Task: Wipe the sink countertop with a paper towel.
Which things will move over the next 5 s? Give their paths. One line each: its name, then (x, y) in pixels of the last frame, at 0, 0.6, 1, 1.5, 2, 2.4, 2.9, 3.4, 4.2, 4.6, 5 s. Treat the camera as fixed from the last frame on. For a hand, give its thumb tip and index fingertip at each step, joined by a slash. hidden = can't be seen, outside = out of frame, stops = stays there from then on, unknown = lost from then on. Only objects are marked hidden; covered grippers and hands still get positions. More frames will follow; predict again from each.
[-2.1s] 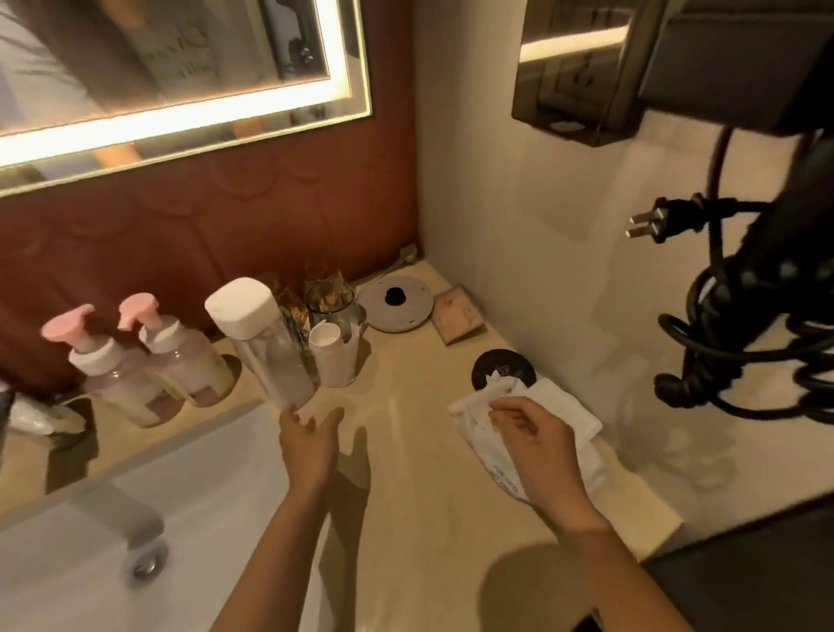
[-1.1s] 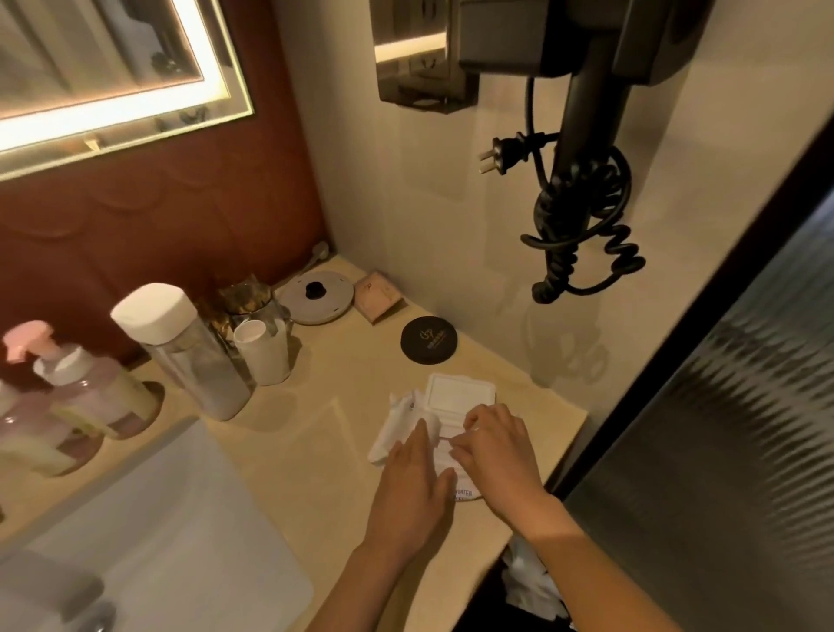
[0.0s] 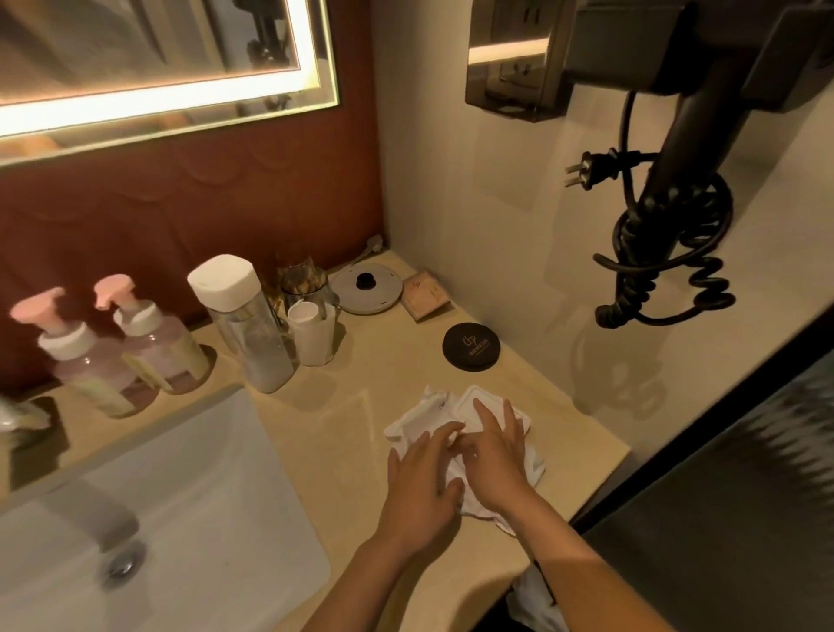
white pack of wipes: (465, 450) (466, 451) (464, 455) (474, 471) (508, 462) (504, 430) stops
white paper towel: hidden hidden (447, 432) (475, 425) (500, 375) (441, 413) (398, 508) (328, 476) (319, 421) (383, 510) (332, 403)
left hand: (460, 478)/(466, 420) (450, 460)/(440, 413) (441, 446)/(442, 422) (470, 466)/(445, 427) (509, 441)/(485, 401) (434, 434)/(450, 447) (312, 557)/(322, 543) (250, 589)/(255, 567) (299, 556)/(308, 548) (316, 546)/(310, 549) (312, 543)/(312, 550)
right hand: (464, 439)/(443, 444) (438, 441)/(435, 443) (448, 441)/(444, 446) (490, 389)/(485, 391) (538, 344)/(522, 341) (466, 436)/(462, 435) (402, 531)/(384, 509) (375, 485)/(333, 461) (297, 478)/(304, 420) (393, 591)/(375, 543) (316, 465)/(319, 405)

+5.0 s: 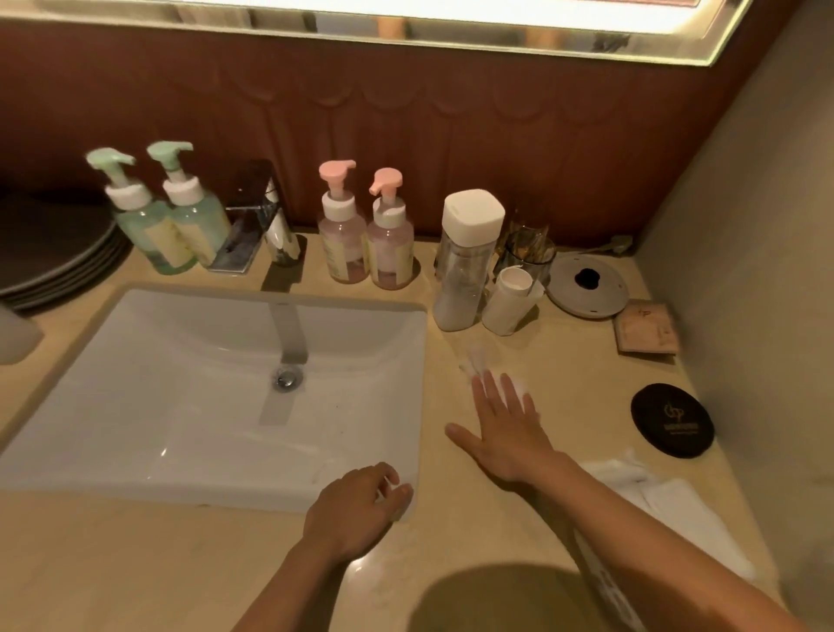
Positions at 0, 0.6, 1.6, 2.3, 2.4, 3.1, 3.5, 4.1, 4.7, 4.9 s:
white paper towel: (490, 378) (469, 494) (520, 386) (524, 536) (528, 494) (402, 581) (558, 587) (287, 598) (477, 586) (395, 538)
left hand: (410, 481)/(404, 484) (408, 483)/(402, 474) (399, 474)/(401, 465) (380, 472)/(394, 477) (377, 471)/(393, 477) (345, 475)/(335, 493) (306, 503)/(301, 552) (297, 493)/(269, 560) (272, 495)/(244, 552) (263, 484)/(277, 530)
right hand: (448, 421)/(476, 370) (425, 552)/(441, 489) (471, 412)/(500, 371) (481, 614)/(509, 527) (477, 542)/(513, 481) outside/(382, 563) outside/(542, 576) outside/(267, 562) (412, 597)/(474, 557) (332, 554)/(396, 514)

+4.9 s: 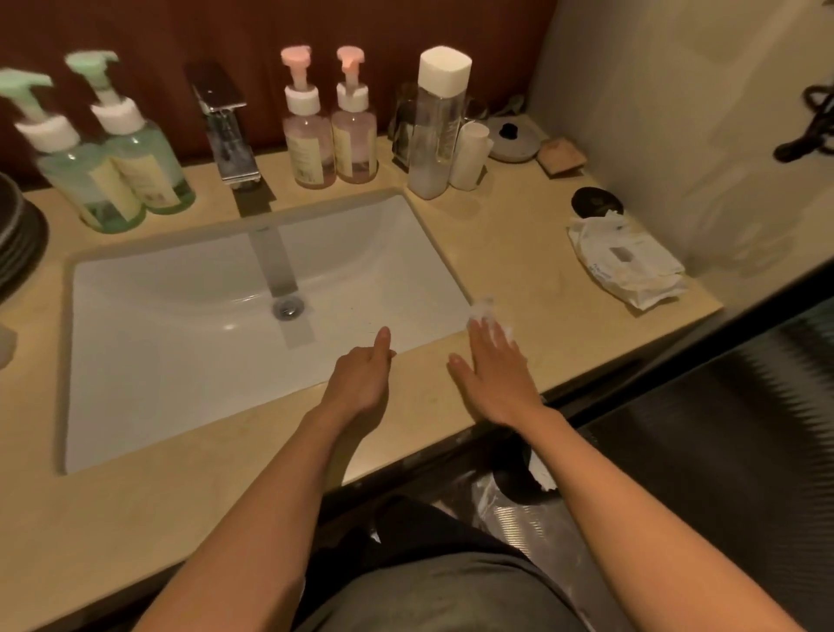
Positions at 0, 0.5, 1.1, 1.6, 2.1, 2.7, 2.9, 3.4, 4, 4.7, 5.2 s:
white paper towel: (489, 323) (416, 401) (426, 337) (429, 402) (249, 405) (399, 418) (328, 460) (250, 500) (164, 489) (215, 529) outside
left hand: (382, 326)/(398, 366) (372, 322)/(388, 353) (372, 324)/(388, 355) (375, 335)/(392, 363) (151, 537)/(125, 516) (195, 544)/(164, 556) (199, 552)/(183, 546) (172, 597)/(162, 597) outside outside outside
right hand: (452, 353)/(476, 316) (409, 457)/(400, 397) (396, 388)/(411, 339) (468, 446)/(426, 411) (291, 459)/(246, 419) (462, 423)/(406, 429) (392, 450)/(330, 466) (326, 505)/(257, 519) (239, 511)/(168, 503) (283, 545)/(218, 543) (48, 563)/outside

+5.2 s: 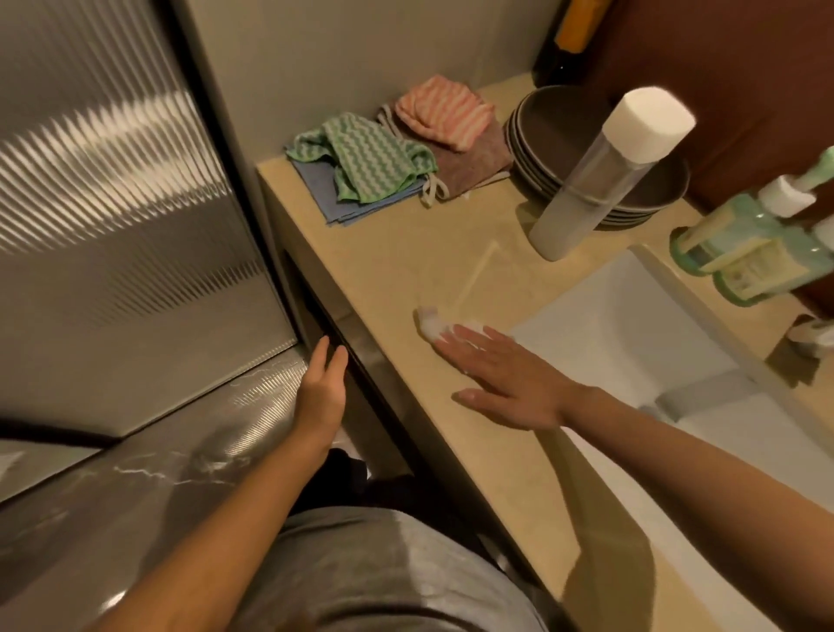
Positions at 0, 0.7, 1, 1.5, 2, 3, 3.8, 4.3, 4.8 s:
white paper towel: (443, 328) (576, 548) (493, 470) (416, 243) (440, 274) (434, 294) (439, 305) (503, 262) (523, 269)
clear bottle with white cap: (606, 173) (606, 173) (606, 173) (606, 173) (606, 173) (606, 173) (606, 173) (609, 172) (570, 151)
left hand: (339, 346)/(325, 334) (376, 396)/(360, 376) (361, 396)/(351, 378) (325, 312)/(317, 295) (345, 274)/(325, 224) (339, 263)/(344, 226) (545, 195)/(541, 149) (623, 204)/(605, 140) (586, 180)/(576, 120)
right hand: (456, 387)/(437, 333) (634, 620)/(575, 561) (539, 530)/(489, 486) (387, 283)/(399, 244) (419, 326)/(431, 278) (406, 344)/(422, 296) (420, 351)/(428, 307) (457, 261)/(460, 265) (518, 304)/(517, 271)

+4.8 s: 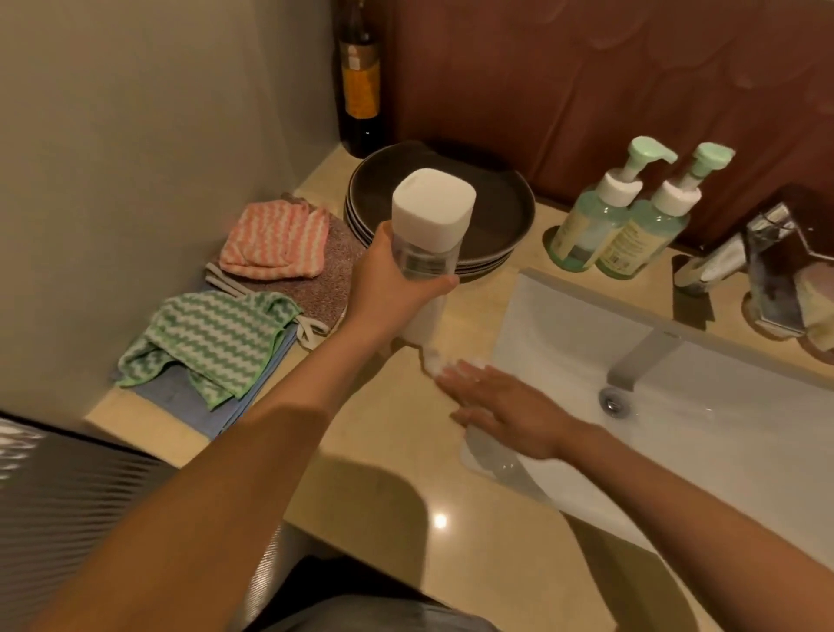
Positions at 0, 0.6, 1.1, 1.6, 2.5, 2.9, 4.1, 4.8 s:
white paper towel: (442, 366) (365, 384) (409, 327) (327, 415) (432, 335) (339, 408) (427, 528) (621, 528)
clear bottle with white cap: (425, 250) (341, 235) (336, 230) (359, 233) (404, 242) (400, 262) stops
left hand: (457, 276)/(414, 218) (372, 253)/(314, 204) (366, 244)/(308, 192) (393, 249)/(337, 202) (427, 267)/(387, 212) (387, 319)/(347, 248) (427, 473)/(450, 462) (536, 527)/(557, 524)
right hand: (457, 408)/(437, 368) (354, 444)/(348, 388) (418, 374)/(403, 330) (312, 484)/(297, 421) (418, 367)/(419, 332) (296, 442)/(329, 395) (366, 579)/(420, 516) (550, 544)/(607, 504)

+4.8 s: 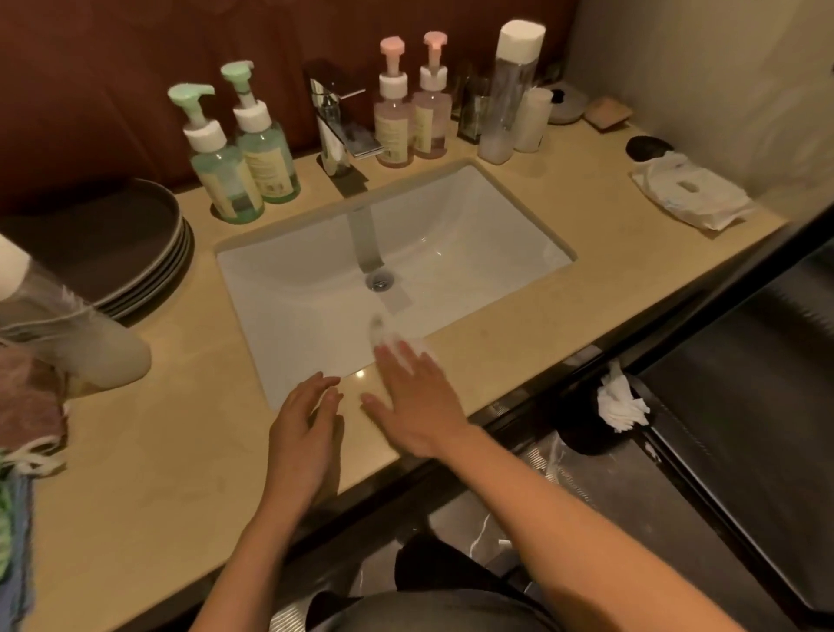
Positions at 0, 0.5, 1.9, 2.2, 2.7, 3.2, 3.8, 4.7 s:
white paper towel: (390, 339) (466, 356) (539, 292) (496, 288) (549, 310) (551, 266) (537, 327) (556, 275)
left hand: (331, 388)/(343, 373) (361, 371)/(372, 359) (433, 317)/(432, 313) (439, 292)/(441, 294) (471, 296)/(468, 308) (474, 301)/(471, 312) (503, 283)/(512, 300) (534, 270)/(549, 286)
right hand: (362, 390)/(376, 335) (464, 413)/(453, 355) (526, 329)/(533, 295) (467, 329)/(481, 289) (543, 359)/(536, 310) (515, 291)/(530, 263) (524, 378)/(518, 327) (529, 313)/(537, 273)

